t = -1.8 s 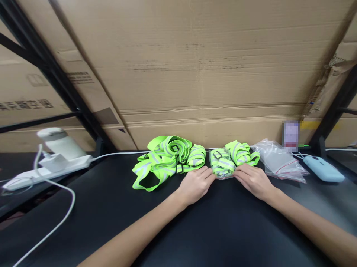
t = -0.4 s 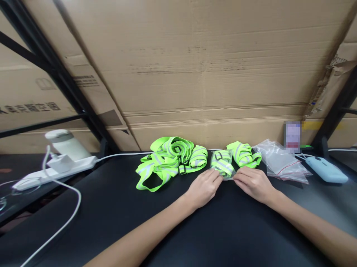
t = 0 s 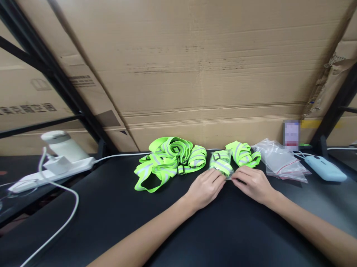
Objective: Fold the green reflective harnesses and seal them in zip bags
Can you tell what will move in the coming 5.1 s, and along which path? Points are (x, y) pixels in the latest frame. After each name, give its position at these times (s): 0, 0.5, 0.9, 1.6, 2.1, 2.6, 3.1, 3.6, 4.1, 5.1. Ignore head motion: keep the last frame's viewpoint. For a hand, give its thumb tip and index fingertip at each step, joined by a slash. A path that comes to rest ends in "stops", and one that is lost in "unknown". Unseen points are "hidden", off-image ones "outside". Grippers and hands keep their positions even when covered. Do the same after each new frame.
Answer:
green reflective harness in a clear zip bag: (221, 163) (220, 163) (221, 163) (220, 163) (221, 163) (222, 163) (223, 163) (223, 163) (223, 163) (221, 155)
left hand: (224, 179)/(225, 179) (224, 180)/(224, 183) (227, 181)/(227, 181) (228, 181)/(227, 182) (222, 179)/(223, 180) (221, 178)/(221, 179) (220, 177)/(221, 180) (219, 177)/(219, 180) (215, 177)/(218, 179) (218, 172)/(221, 169)
right hand: (234, 176)/(232, 179) (232, 178)/(231, 180) (233, 179)/(230, 182) (233, 179)/(231, 182) (236, 176)/(235, 179) (236, 175)/(234, 178) (235, 175)/(232, 177) (234, 174)/(233, 177) (237, 174)/(235, 176) (248, 160)/(245, 160)

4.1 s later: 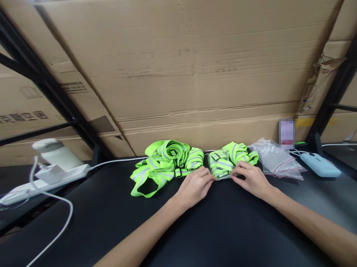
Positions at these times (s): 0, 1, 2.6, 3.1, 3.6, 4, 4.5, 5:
green reflective harness in a clear zip bag: (220, 164) (218, 156) stops
green reflective harness: (240, 154) (240, 154) (248, 157) (233, 166) (225, 187) (237, 193) stops
left hand: (213, 178)/(215, 181) (215, 174)/(218, 171) (236, 159)/(243, 149) (221, 152)/(219, 142) (214, 161)/(211, 176) (228, 188)/(230, 170) (220, 168)/(217, 174) (228, 179)/(227, 170)
right hand: (235, 174)/(232, 177) (244, 160)/(242, 161) (253, 159)/(249, 152) (244, 168)/(244, 148) (239, 169)/(241, 154) (238, 183)/(236, 161) (238, 180)/(235, 160) (239, 181)/(239, 180)

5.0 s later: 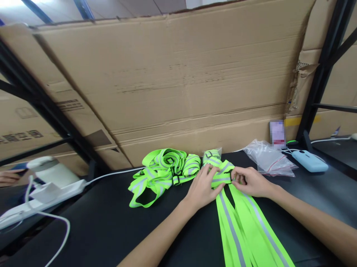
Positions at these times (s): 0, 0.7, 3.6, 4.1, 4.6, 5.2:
green reflective harness: (230, 193) (227, 196) (191, 177) (205, 168) (207, 170) (213, 168)
left hand: (223, 182)/(222, 173) (199, 159)/(204, 174) (165, 150)/(165, 151) (174, 157)/(176, 160) (172, 170)/(167, 167) (177, 168)/(178, 170)
right hand: (234, 183)/(234, 181) (229, 212)/(226, 203) (243, 155)/(235, 153) (215, 187)/(210, 173) (238, 187)/(233, 178) (249, 165)/(240, 154)

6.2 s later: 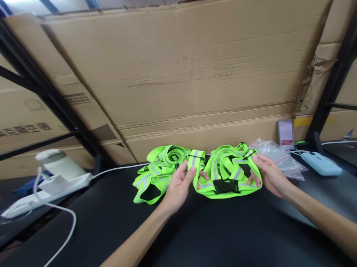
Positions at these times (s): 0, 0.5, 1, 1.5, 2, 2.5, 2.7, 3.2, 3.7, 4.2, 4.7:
green reflective harness: (228, 174) (232, 191) (231, 193) (231, 197) (228, 202) (230, 202) (227, 202) (222, 201) (220, 198) (221, 197) (227, 194)
left hand: (196, 167)/(198, 171) (222, 189)/(221, 191) (232, 201)/(220, 215) (235, 212)/(230, 214) (225, 196)/(228, 201) (223, 212)/(227, 206) (213, 208)/(220, 209) (201, 215)/(214, 218) (206, 240)/(212, 214) (210, 206)/(211, 210) (221, 225)/(216, 210)
right hand: (252, 157)/(253, 166) (243, 167)/(244, 179) (246, 174)/(243, 183) (242, 188)/(247, 197) (227, 209)/(225, 217) (226, 209)/(224, 211) (227, 216)/(221, 201) (236, 237)/(221, 216) (243, 219)/(223, 208) (235, 225)/(226, 205) (236, 202)/(238, 205)

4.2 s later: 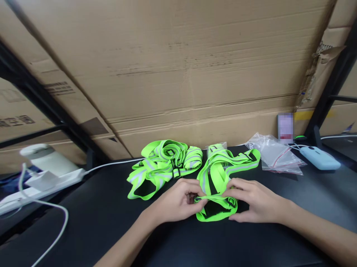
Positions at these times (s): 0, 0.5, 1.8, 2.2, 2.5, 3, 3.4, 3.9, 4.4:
green reflective harness: (218, 193) (224, 190) (226, 192) (226, 190) (224, 200) (223, 209) (223, 207) stops
left hand: (206, 203)/(207, 206) (216, 222)/(212, 206) (219, 231)/(222, 200) (217, 201)/(215, 203) (221, 207)/(205, 217) (214, 186)/(214, 200) (211, 185)/(210, 197) (207, 166)/(200, 170) (232, 163)/(218, 161)
right hand: (232, 221)/(222, 201) (233, 198)/(234, 201) (231, 226)/(228, 197) (230, 206)/(232, 202) (229, 202)/(231, 199) (231, 213)/(230, 204) (231, 209)/(231, 203) (229, 209)/(228, 202) (230, 235)/(221, 207)

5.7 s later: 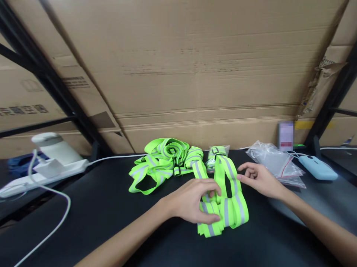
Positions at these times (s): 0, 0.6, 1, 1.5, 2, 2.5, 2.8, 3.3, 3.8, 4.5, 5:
green reflective harness: (223, 206) (230, 205) (231, 208) (225, 207) (223, 195) (222, 199) (219, 200) (219, 198) (220, 195) stops
left hand: (218, 221)/(220, 202) (230, 238)/(238, 211) (231, 238)/(239, 214) (222, 242)/(220, 215) (215, 209)/(215, 196) (212, 194)/(213, 189) (212, 192)/(213, 191) (214, 220)/(217, 197) (211, 201)/(212, 196) (211, 194)/(211, 184) (212, 194)/(215, 180)
right hand: (235, 177)/(237, 176) (231, 184)/(232, 189) (228, 189)/(231, 186) (238, 225)/(244, 208) (234, 211)/(227, 195) (229, 198)/(232, 201) (228, 197)/(233, 190) (231, 220)/(225, 198) (231, 194)/(228, 187) (229, 189)/(230, 184) (229, 188)/(226, 178)

